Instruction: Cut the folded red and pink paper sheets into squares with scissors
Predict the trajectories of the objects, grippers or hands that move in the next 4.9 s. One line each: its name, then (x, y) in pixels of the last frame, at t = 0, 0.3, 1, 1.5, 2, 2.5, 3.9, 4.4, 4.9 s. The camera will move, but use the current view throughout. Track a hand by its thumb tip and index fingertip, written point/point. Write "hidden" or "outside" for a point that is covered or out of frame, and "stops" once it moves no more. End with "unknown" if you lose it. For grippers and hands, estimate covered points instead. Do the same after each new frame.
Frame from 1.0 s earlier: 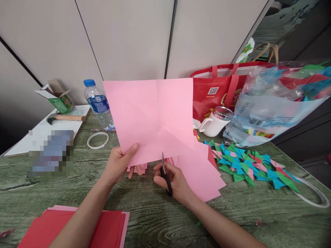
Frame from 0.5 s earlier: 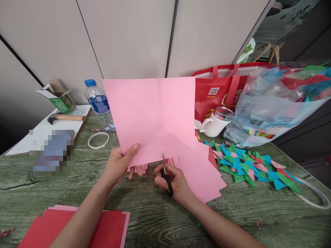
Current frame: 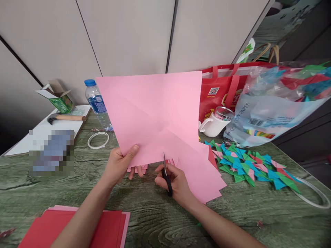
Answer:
creased pink paper sheet: (154, 117) (154, 118) (159, 124) (159, 124) (159, 124) (160, 125) (156, 123) (155, 123) (161, 128)
left hand: (140, 148)/(142, 164) (140, 148)/(142, 165) (145, 152)/(144, 168) (145, 151)/(144, 168) (145, 151)/(144, 168) (142, 149)/(142, 162) (141, 147)/(139, 158) (142, 146)/(141, 157) (150, 153)/(148, 165)
right hand: (154, 180)/(157, 174) (154, 180)/(157, 174) (155, 177)/(161, 174) (156, 177)/(159, 172) (156, 174)/(158, 173) (154, 176)/(159, 171) (155, 179)/(160, 151) (155, 177)/(161, 150) (158, 173)/(161, 159)

